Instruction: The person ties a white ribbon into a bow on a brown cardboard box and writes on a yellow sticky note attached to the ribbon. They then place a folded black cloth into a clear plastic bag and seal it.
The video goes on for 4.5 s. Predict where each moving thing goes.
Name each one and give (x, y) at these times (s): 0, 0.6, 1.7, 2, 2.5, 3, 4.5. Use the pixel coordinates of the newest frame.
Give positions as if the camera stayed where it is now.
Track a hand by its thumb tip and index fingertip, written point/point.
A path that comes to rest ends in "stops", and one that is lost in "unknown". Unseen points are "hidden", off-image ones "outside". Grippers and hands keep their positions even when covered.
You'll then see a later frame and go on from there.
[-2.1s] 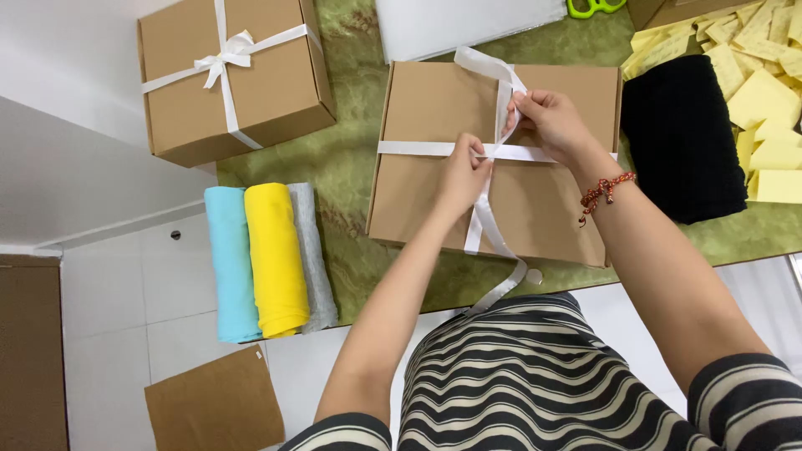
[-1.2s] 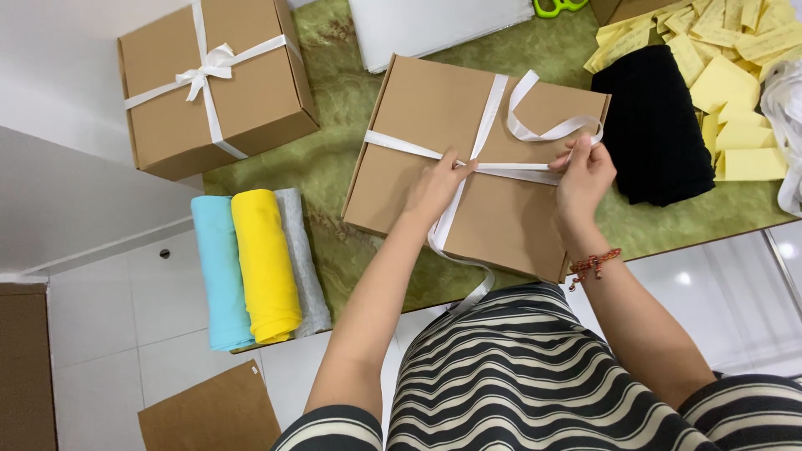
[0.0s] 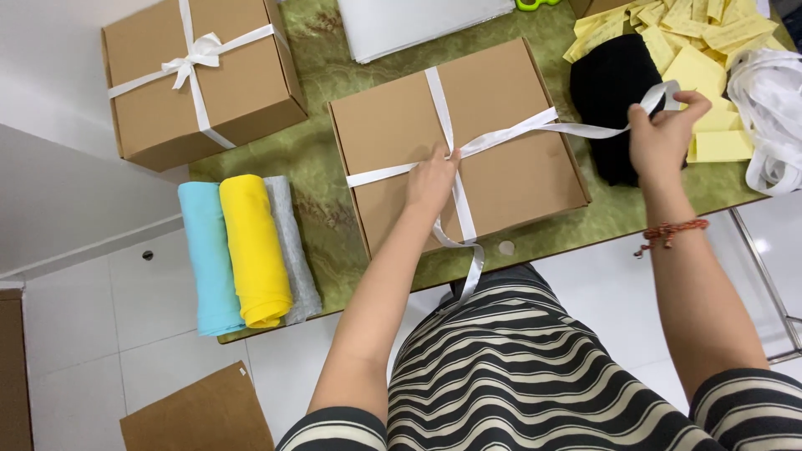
brown cardboard box: (459, 150) (450, 152) (455, 175) (464, 186) (456, 190) stops
white ribbon: (459, 153) (456, 158) (459, 175) (464, 186) stops
left hand: (442, 169)/(452, 150) (437, 167)/(459, 157) (442, 198)/(433, 201) (412, 196)/(410, 202) (416, 141)/(420, 155) (444, 149)/(449, 158) (467, 181)/(465, 166)
right hand: (638, 109)/(676, 99) (466, 154)/(478, 147) (495, 172)/(493, 183) (506, 185)/(507, 195) (502, 181)/(498, 197) (486, 150)/(484, 167) (469, 195)/(470, 175)

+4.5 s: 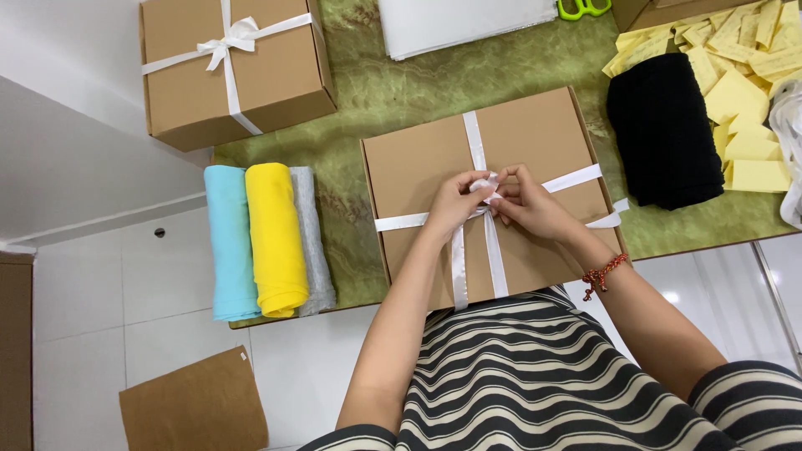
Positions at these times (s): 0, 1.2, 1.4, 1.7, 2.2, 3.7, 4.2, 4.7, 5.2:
white ribbon: (485, 195) (499, 199) (499, 197) (495, 198) (494, 197) (478, 197) (487, 218) (479, 197) (479, 193)
left hand: (495, 190)/(494, 175) (486, 194)/(508, 186) (486, 195)/(502, 183) (484, 193)/(501, 179) (486, 196)/(500, 176) (454, 202)/(449, 207) (485, 228)/(479, 245) (470, 196)/(463, 197) (468, 188)/(468, 175)
right hand: (496, 204)/(499, 184) (511, 196)/(502, 185) (509, 192)/(503, 189) (500, 193)/(495, 190) (499, 193)/(499, 191) (557, 137)/(562, 136) (430, 193)/(423, 188) (518, 162)/(514, 154) (527, 163)/(523, 155)

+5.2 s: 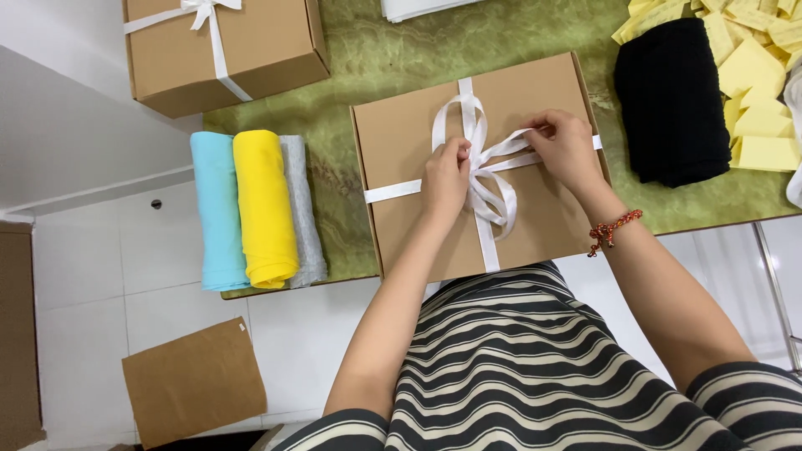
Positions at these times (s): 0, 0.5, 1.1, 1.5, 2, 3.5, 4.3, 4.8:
left hand: (464, 162)/(465, 149) (460, 130)/(474, 115) (432, 172)/(440, 162) (472, 223)/(453, 223) (467, 142)/(463, 110) (476, 185)/(478, 163) (482, 153)/(472, 158) (448, 190)/(439, 180)
right hand: (527, 136)/(524, 128) (488, 185)/(499, 162) (519, 175)/(520, 165) (540, 145)/(539, 135) (529, 161)/(523, 156) (524, 193)/(537, 152) (509, 205)/(514, 174) (479, 178)/(475, 168)

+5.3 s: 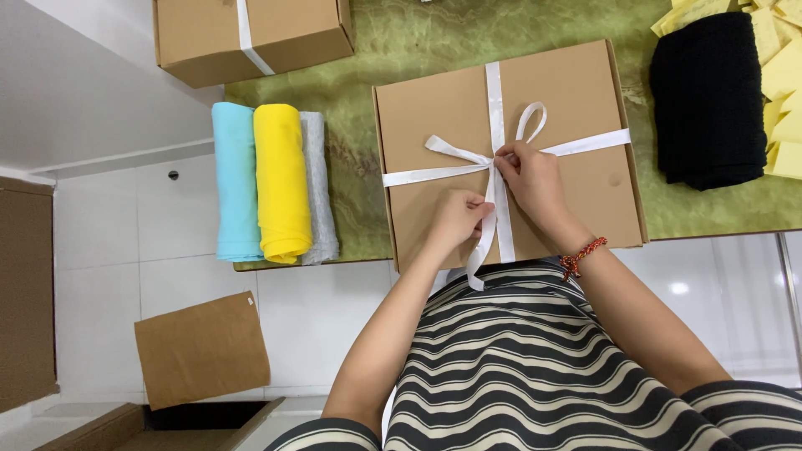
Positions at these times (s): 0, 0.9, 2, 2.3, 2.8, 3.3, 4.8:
left hand: (492, 206)/(485, 203) (517, 168)/(513, 170) (655, 138)/(643, 142) (641, 140)/(632, 143) (639, 137)/(630, 139) (670, 125)/(662, 130) (679, 94)/(673, 94)
right hand: (498, 162)/(499, 157) (587, 154)/(585, 146) (785, 125)/(780, 127) (762, 112)/(765, 94) (736, 106)/(748, 89) (724, 114)/(747, 113) (750, 95)/(746, 100)

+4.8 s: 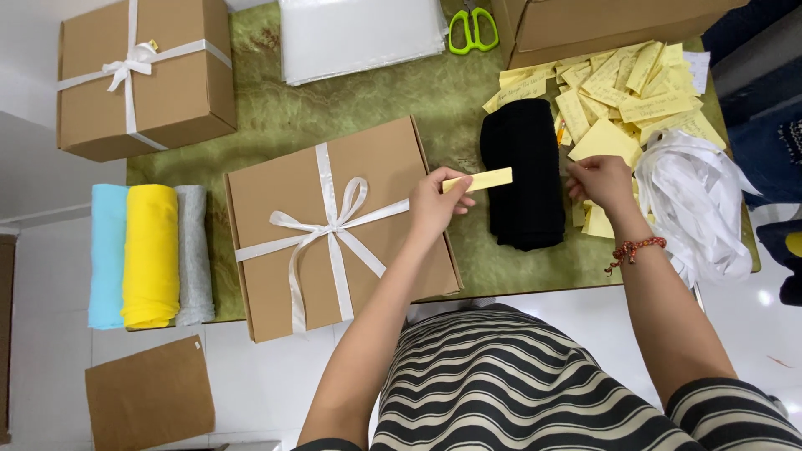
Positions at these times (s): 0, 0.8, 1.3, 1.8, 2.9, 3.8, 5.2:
yellow sticky note strip: (477, 180) (439, 195) (379, 212) (379, 204) (365, 152) (351, 160) (367, 158)
yellow pencil with eraser: (560, 133) (559, 139) (226, 233) (125, 278) (199, 92) (144, 134) (183, 142)
left hand: (468, 180)/(468, 178) (431, 199)/(430, 196) (370, 214)/(372, 207) (331, 217)/(337, 214) (345, 163)/(337, 146) (343, 176)/(335, 153) (348, 175)/(331, 141)
right hand: (564, 168)/(565, 171) (583, 143)/(588, 156) (404, 209)/(411, 196) (387, 202)/(396, 201) (432, 107)/(412, 119) (345, 148)/(346, 140) (355, 167)/(353, 160)

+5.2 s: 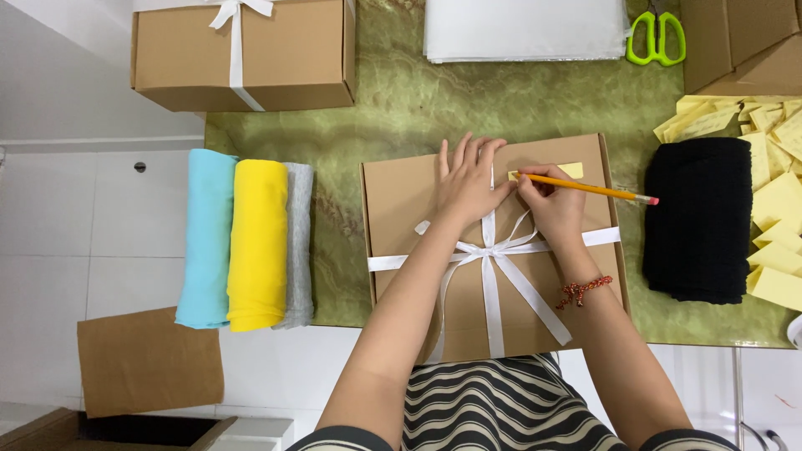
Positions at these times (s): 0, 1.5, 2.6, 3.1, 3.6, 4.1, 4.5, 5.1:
yellow pencil with eraser: (585, 187) (593, 185) (601, 185) (605, 194) stops
left hand: (514, 187)/(501, 144) (511, 186)/(501, 144) (513, 185)/(503, 144) (511, 190)/(510, 160) (511, 190)/(516, 172) (510, 190)/(519, 174) (510, 191)/(518, 174) (510, 188)/(526, 169)
right hand: (522, 178)/(521, 170) (530, 179)/(527, 173) (538, 177)/(536, 172) (535, 181)/(535, 175) (532, 183)/(531, 177) (537, 183)/(536, 177) stops

